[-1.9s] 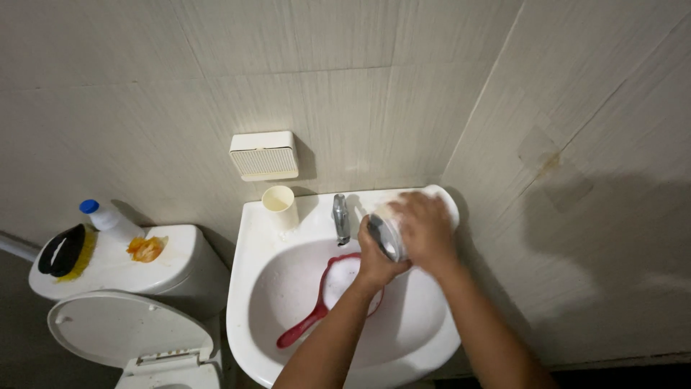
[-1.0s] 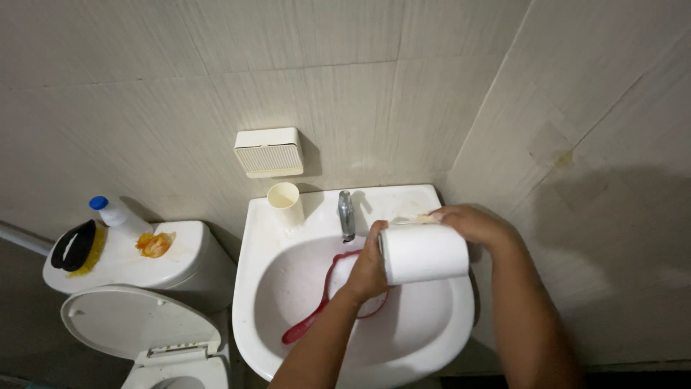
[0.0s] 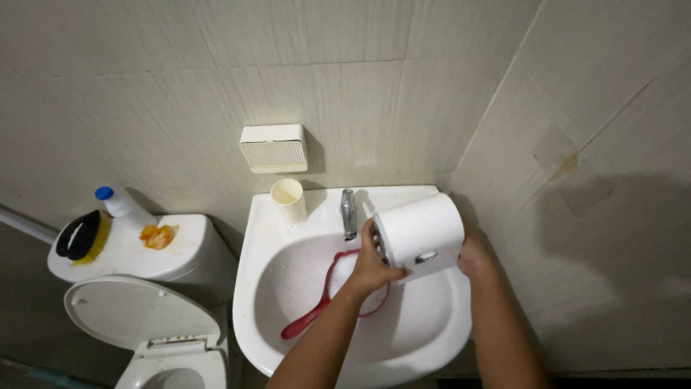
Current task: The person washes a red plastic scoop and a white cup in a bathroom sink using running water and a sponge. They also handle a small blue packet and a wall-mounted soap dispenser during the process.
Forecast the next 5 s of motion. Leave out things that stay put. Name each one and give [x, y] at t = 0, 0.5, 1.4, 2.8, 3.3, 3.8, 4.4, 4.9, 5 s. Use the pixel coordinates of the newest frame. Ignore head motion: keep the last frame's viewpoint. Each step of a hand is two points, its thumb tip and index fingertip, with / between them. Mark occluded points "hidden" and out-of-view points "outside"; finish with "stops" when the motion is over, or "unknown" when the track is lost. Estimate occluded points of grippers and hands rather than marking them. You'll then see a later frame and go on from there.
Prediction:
white and gray toothbrush holder: [420, 237] [439, 196] [410, 198] [420, 197] stops
beige sponge cloth: [454, 210] [472, 219] [432, 264] [303, 254] [252, 236] [247, 231] stops
left hand: [408, 273]/[371, 217] [426, 228]/[401, 164] [412, 211]/[430, 165] [251, 239]/[251, 235] [216, 233]/[217, 224] [232, 164]/[229, 159] [258, 138]/[269, 156] [262, 135]/[271, 157] [261, 134]/[273, 155]
right hand: [448, 219]/[442, 218] [478, 219]/[477, 208] [443, 257]/[446, 255] [310, 251]/[308, 234] [260, 247]/[268, 225] [302, 156]/[313, 158] [299, 132]/[295, 140] [299, 125]/[295, 140] [298, 127]/[297, 138]

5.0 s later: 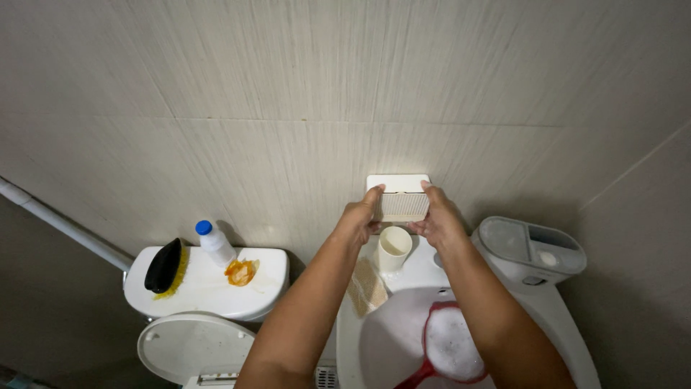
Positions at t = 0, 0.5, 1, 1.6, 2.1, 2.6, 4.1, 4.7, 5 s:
cream ribbed soap box: [399, 199] [397, 200] [400, 199] [408, 177] [396, 243] [401, 316] [433, 330] [439, 339] [442, 341]
small blue packet: hidden hidden hidden hidden hidden hidden [439, 335] [441, 346] [445, 351]
left hand: [382, 186]/[380, 205] [367, 174]/[380, 189] [376, 170]/[384, 186] [364, 158]/[400, 182] [353, 225]/[374, 230] [386, 304]/[390, 301] [411, 325]/[416, 315] [421, 335]/[407, 323] [426, 336]/[411, 323]
right hand: [426, 183]/[414, 191] [424, 181]/[410, 192] [424, 183]/[415, 190] [445, 157]/[420, 166] [428, 224]/[405, 228] [426, 294]/[414, 301] [457, 349]/[462, 317] [477, 342]/[473, 329] [482, 353]/[471, 343]

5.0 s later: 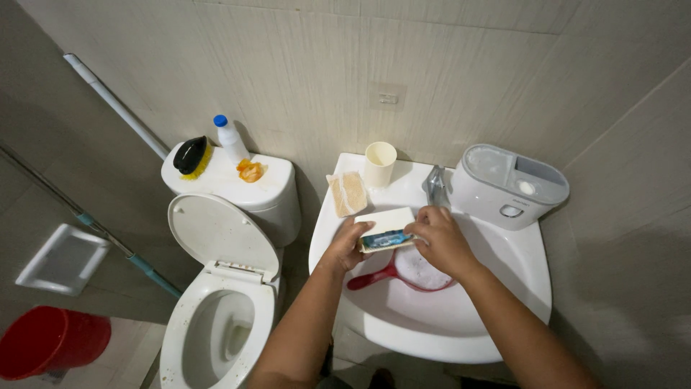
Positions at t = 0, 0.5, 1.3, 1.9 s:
small blue packet: [387, 239] [388, 236] [400, 238] [409, 242]
right hand: [416, 243]/[407, 232] [413, 243]/[405, 241] [418, 256]/[420, 246] [419, 247]/[436, 226]

